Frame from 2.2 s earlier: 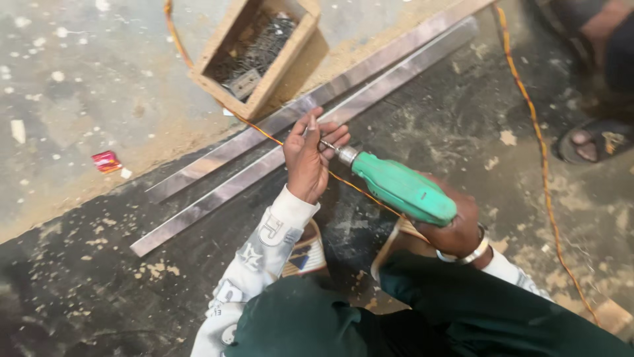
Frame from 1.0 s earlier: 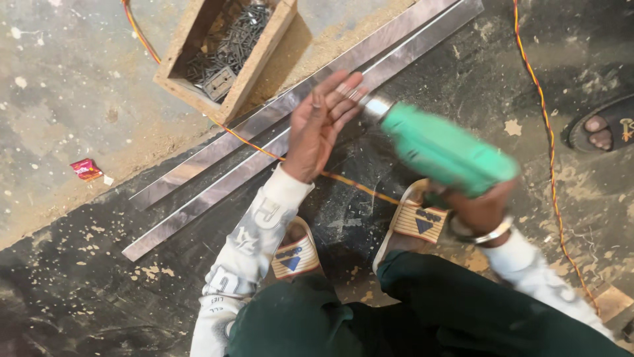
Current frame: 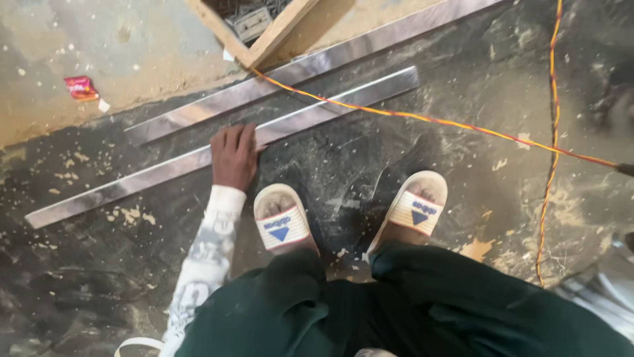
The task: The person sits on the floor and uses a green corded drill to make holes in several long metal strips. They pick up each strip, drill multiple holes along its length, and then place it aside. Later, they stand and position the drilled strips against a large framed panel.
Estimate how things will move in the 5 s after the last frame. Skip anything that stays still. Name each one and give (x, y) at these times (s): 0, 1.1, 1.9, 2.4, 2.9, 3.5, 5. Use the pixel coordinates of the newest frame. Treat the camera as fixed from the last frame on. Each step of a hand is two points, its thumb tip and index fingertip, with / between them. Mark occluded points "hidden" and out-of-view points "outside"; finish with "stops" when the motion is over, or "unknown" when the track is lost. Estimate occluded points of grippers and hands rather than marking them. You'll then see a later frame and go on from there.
green corded drill: hidden (570, 124) (460, 138) (437, 135) (428, 122) (421, 112) (587, 289)
shorter shiny metal strip: (223, 151) (204, 174) (207, 138) (205, 139) (203, 138) (195, 136) (212, 140)
small dark screw: hidden hidden (379, 100) (366, 102) hidden hidden hidden
left hand: (261, 145)/(253, 122) (256, 153)/(239, 131) (318, 123)/(319, 104) (314, 123)/(316, 103) (314, 119)/(315, 96) (310, 115)/(315, 88) (450, 164)/(458, 157)
right hand: (574, 161)/(596, 131) (531, 192)/(556, 156) (473, 166)/(484, 119) (457, 164)/(459, 116) (447, 158)/(450, 100) (433, 143)/(433, 88) (557, 305)/(612, 293)

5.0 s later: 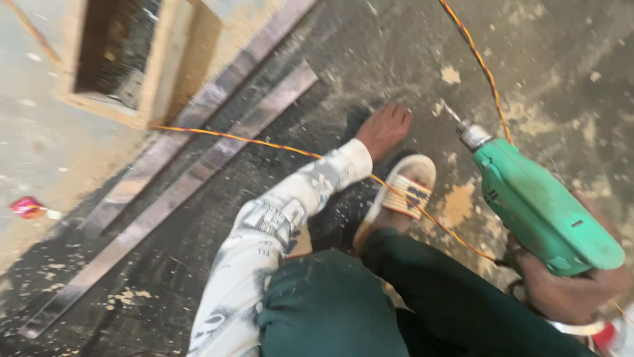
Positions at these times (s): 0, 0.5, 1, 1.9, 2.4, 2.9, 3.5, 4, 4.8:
green corded drill: (540, 206) (411, 156) (370, 129) (363, 90) (332, 100) (329, 101) (325, 108) (326, 115) (332, 116)
shorter shiny metal strip: (180, 190) (180, 190) (180, 190) (167, 210) (167, 213) (162, 214) (147, 221) (142, 237) (142, 237)
left hand: (399, 127)/(403, 118) (295, 114)/(305, 109) (276, 97)/(291, 98) (297, 89)/(302, 84) (275, 95)/(298, 89) (270, 96)/(299, 92) (260, 107)/(297, 77) (293, 127)/(339, 86) (306, 136)/(326, 78)
right hand: (520, 233)/(563, 202) (423, 185)/(438, 132) (388, 160)/(390, 104) (395, 116)/(369, 48) (370, 123)/(332, 65) (369, 126)/(332, 68) (363, 129)/(326, 75) (364, 131)/(324, 76) (374, 126)/(329, 78)

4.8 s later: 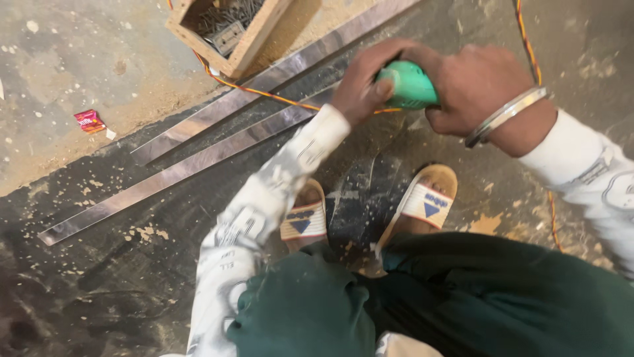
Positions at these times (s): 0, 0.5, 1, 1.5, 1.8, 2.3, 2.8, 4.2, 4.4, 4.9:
green corded drill: (407, 85) (428, 74) (456, 42) (452, 81) (427, 106) (385, 128) (351, 109) (341, 128) (339, 127) (335, 121)
shorter shiny metal strip: (218, 152) (235, 148) (280, 126) (280, 126) (280, 126) (280, 126) (280, 126) (278, 128) (277, 128) (271, 126)
small dark screw: hidden hidden hidden hidden (319, 56) (293, 73) hidden hidden hidden hidden
left hand: (388, 89)/(409, 54) (300, 130)/(287, 106) (255, 10)/outside (231, 9)/(223, 3) (296, 54)/(301, 35) (282, 75)/(294, 64) (285, 71)/(299, 67) (312, 114)/(325, 109) (308, 113)/(322, 108) (295, 109)/(317, 102)
right hand: (439, 105)/(415, 53) (461, 94)/(438, 41) (478, 82)/outside (462, 126)/(477, 51) (432, 146)/(448, 85) (398, 164)/(395, 98) (393, 140)/(352, 80) (375, 147)/(341, 102) (371, 145)/(337, 100) (367, 139)/(334, 93)

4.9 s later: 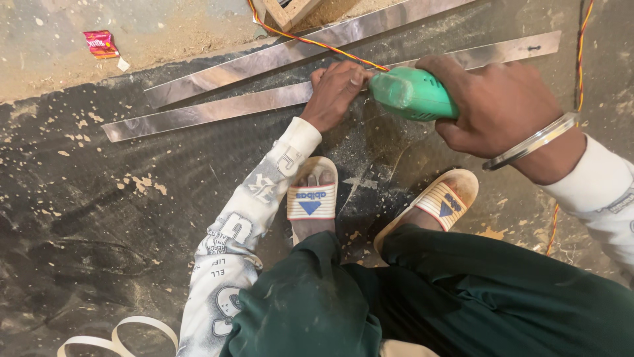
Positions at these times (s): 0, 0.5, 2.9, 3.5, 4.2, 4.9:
green corded drill: (412, 94) (408, 97) (510, 74) (467, 75) (465, 88) (348, 123)
small dark screw: hidden hidden hidden (332, 4) (322, 18) (287, 92)
left hand: (359, 74)/(374, 74) (383, 91)/(418, 81) outside (319, 3)/outside (309, 23)/(324, 9) (287, 104)/(291, 89)
right hand: (443, 121)/(423, 61) (436, 121)/(420, 65) (534, 115)/(554, 35) (482, 114)/(510, 44) (478, 122)/(507, 59) (378, 146)/(357, 95)

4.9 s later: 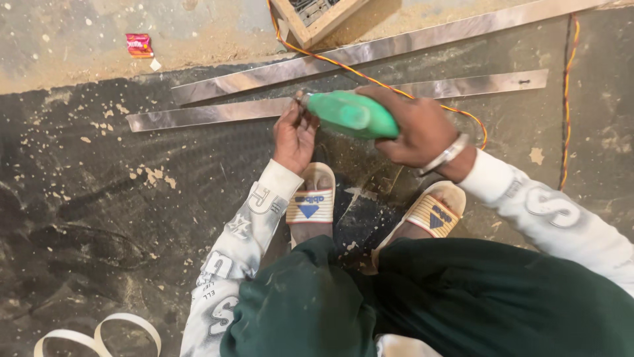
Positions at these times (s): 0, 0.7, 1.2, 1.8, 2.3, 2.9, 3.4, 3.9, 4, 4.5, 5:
green corded drill: (351, 114) (332, 101) (393, 92) (433, 90) (408, 100) (414, 98) (413, 102) (410, 103) (410, 103) (410, 106) (404, 105)
shorter shiny metal strip: (337, 101) (334, 96) (397, 90) (452, 86) (450, 84) (457, 84) stops
left hand: (296, 108)/(301, 95) (268, 119)/(257, 95) (324, 115)/(322, 92) (385, 98)/(390, 90) (366, 104)/(372, 95) (393, 77)/(427, 80) (390, 78)/(426, 78) (387, 79)/(427, 81) (387, 78)/(425, 82) (384, 80)/(421, 81) (378, 73)/(417, 83)
right hand: (377, 139)/(361, 88) (358, 123)/(337, 74) (414, 118)/(399, 65) (460, 119)/(449, 64) (440, 121)/(420, 68) (440, 118)/(438, 80) (443, 119)/(434, 81) (439, 120)/(430, 82) (438, 119)/(426, 80) (441, 119)/(423, 84) (438, 121)/(420, 84)

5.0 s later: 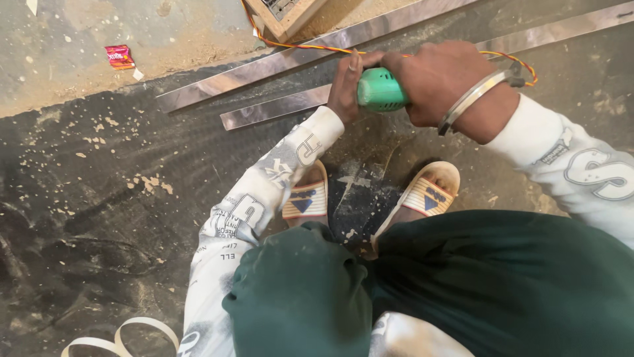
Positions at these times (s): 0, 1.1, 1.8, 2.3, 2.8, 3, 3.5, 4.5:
green corded drill: (381, 89) (462, 44) (430, 62) (413, 54) (355, 69) (334, 73) (286, 60) (244, 112)
shorter shiny metal strip: (441, 62) (441, 62) (441, 62) (441, 62) (441, 62) (441, 62) (441, 62) (420, 65)
small dark screw: hidden hidden hidden hidden (282, 50) (267, 57) (233, 57) hidden
right hand: (415, 101)/(394, 67) (490, 73)/(479, 13) (457, 89)/(443, 30) (431, 81)/(429, 26) (381, 90)/(364, 43) (363, 92)/(340, 48) (326, 80)/(285, 23) (277, 112)/(239, 85)

